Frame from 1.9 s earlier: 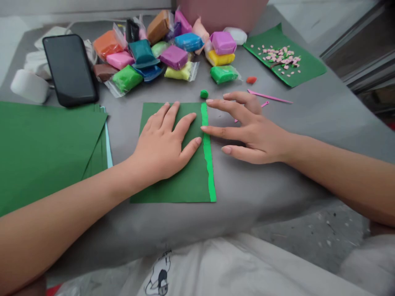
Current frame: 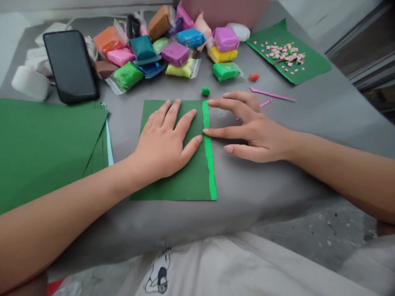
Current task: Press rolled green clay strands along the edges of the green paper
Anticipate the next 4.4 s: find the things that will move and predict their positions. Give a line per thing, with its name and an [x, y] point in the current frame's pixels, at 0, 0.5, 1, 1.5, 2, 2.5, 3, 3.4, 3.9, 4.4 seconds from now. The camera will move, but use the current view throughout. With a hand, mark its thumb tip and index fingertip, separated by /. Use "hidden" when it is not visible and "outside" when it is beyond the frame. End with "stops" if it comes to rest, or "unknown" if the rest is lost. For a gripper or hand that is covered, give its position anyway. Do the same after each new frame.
green paper sheet with clay border: [176, 150] [176, 150] [176, 150] [172, 142] [172, 143] [172, 143] [172, 143] [172, 143] [172, 143] [175, 143]
small green clay lump: [206, 91] [206, 91] [206, 91] [206, 91] [206, 91] [206, 91] [206, 91] [206, 91] [206, 91] [206, 82]
left hand: [198, 136]/[191, 112] [198, 136]/[191, 111] [198, 136]/[192, 111] [194, 126]/[185, 103] [194, 126]/[185, 103] [193, 126]/[183, 103] [193, 127]/[183, 104] [193, 127]/[183, 104] [192, 127]/[183, 104] [191, 123]/[184, 105]
right hand: [223, 147]/[201, 134] [225, 153]/[201, 142] [227, 158]/[201, 145] [220, 157]/[198, 146] [224, 162]/[201, 156] [231, 176]/[205, 170] [231, 182]/[204, 176] [225, 167]/[199, 158] [224, 129]/[206, 126] [202, 88]/[201, 85]

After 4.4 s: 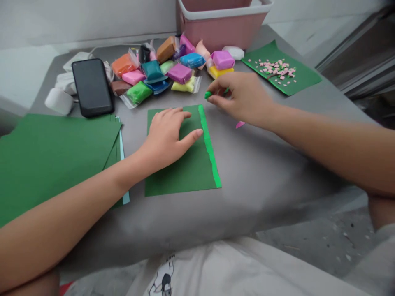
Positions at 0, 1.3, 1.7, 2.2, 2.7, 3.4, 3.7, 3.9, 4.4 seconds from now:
green paper sheet with clay border: [181, 150] [180, 151] [180, 151] [180, 151] [180, 151] [198, 150] [196, 157] [195, 164] [198, 165]
left hand: [195, 132]/[188, 115] [220, 127]/[209, 133] [200, 103]/[205, 106] [210, 107]/[219, 102] [203, 93]/[201, 101] [173, 122]/[156, 122] [160, 152]/[136, 149] [158, 165]/[125, 175] [188, 124]/[167, 148]
right hand: [205, 101]/[203, 98] [209, 114]/[211, 121] [233, 77]/[232, 86] [226, 80]/[231, 86] [226, 83]/[234, 85] [219, 96]/[228, 99] [226, 91]/[233, 93] [237, 88]/[248, 106] [212, 111]/[217, 107]

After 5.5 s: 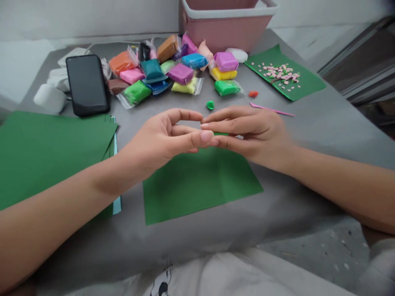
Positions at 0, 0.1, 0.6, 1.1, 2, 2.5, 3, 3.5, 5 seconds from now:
green paper sheet with clay border: [197, 174] [197, 174] [197, 174] [197, 174] [197, 174] [197, 174] [197, 173] [189, 172] [189, 171]
thin green clay strand: hidden hidden [210, 132] [222, 118] [207, 132] [230, 115] [260, 142] [261, 145] hidden
pink plastic clay knife: [255, 122] [255, 122] [255, 122] [255, 122] [255, 122] [255, 122] [255, 122] [248, 120] [241, 107]
left hand: [231, 139]/[204, 121] [231, 142]/[204, 122] [228, 141]/[201, 120] [202, 113]/[198, 122] [234, 143]/[203, 130] [199, 119]/[194, 126] [217, 213]/[230, 181] [208, 203]/[218, 171] [209, 203]/[220, 172]
right hand: [204, 144]/[194, 133] [205, 145]/[194, 136] [212, 134]/[204, 136] [216, 119]/[214, 125] [210, 143]/[199, 143] [219, 118]/[214, 122] [259, 145]/[251, 143] [244, 117]/[250, 98] [225, 135]/[238, 90]

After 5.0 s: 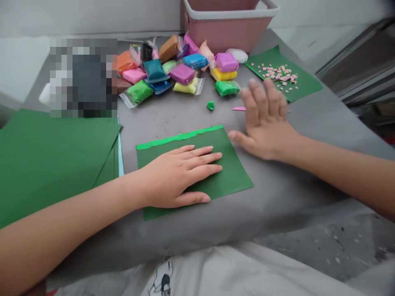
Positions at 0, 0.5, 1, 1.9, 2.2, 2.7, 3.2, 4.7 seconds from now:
thin green clay strand: hidden [253, 141] hidden hidden [259, 133] [253, 130] [257, 122] [211, 136]
left hand: [209, 198]/[220, 169] [210, 197]/[221, 168] [210, 197]/[221, 168] [210, 198]/[220, 168] [209, 196]/[220, 168] [209, 195]/[219, 170] [212, 194]/[218, 182] [199, 155]/[205, 140]
right hand: [225, 133]/[238, 89] [230, 124]/[246, 86] [223, 137]/[230, 97] [224, 126]/[225, 94] [256, 81]/[246, 79] [253, 131]/[251, 130] [254, 123]/[255, 124] [212, 135]/[207, 142]

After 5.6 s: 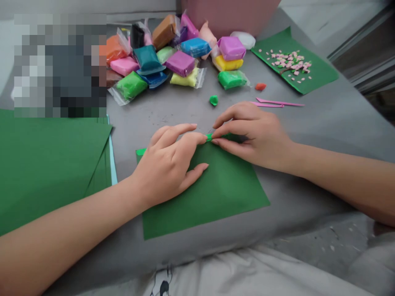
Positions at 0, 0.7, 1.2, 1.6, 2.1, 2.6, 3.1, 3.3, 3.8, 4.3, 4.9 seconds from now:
left hand: [200, 158]/[208, 143] [202, 157]/[206, 144] [202, 157]/[206, 144] [202, 157]/[206, 144] [202, 157]/[206, 142] [203, 158]/[212, 150] [203, 160]/[216, 157] [202, 161]/[215, 157] [203, 163]/[214, 162] [203, 161]/[209, 159] [203, 160]/[206, 152]
right hand: [214, 136]/[210, 146] [225, 135]/[220, 132] [226, 138]/[221, 138] [228, 137]/[222, 139] [226, 139]/[223, 138] [225, 133]/[225, 136] [240, 134]/[227, 136] [241, 138]/[224, 141] [218, 139]/[213, 125] [213, 132]/[209, 121] [213, 130]/[211, 120]

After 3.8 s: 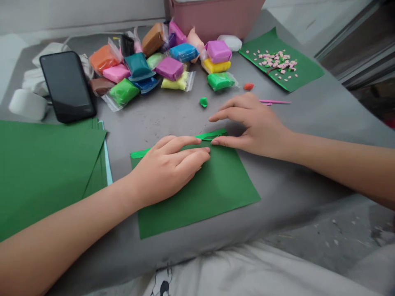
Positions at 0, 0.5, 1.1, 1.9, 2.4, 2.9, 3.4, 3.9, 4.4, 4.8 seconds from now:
green paper sheet with clay border: [189, 178] [189, 178] [189, 178] [189, 178] [200, 182] [195, 167] [199, 155] [208, 145] stops
thin green clay strand: [209, 141] [206, 137] [206, 137] [214, 135] [208, 147] [201, 160] [194, 174] stops
left hand: [195, 163]/[206, 162] [195, 161]/[202, 159] [196, 160]/[198, 152] [194, 161]/[204, 156] [200, 228]/[222, 200] [226, 259]/[228, 206] [157, 192]/[174, 173] [184, 197]/[190, 163] [182, 181]/[189, 157] [182, 182]/[189, 155]
right hand: [210, 139]/[205, 126] [205, 133]/[201, 122] [205, 131]/[203, 121] [210, 129]/[207, 117] [232, 112]/[226, 121] [241, 144]/[213, 144] [244, 172]/[218, 178] [241, 168]/[218, 168] [224, 169]/[211, 177] [225, 171]/[210, 179]

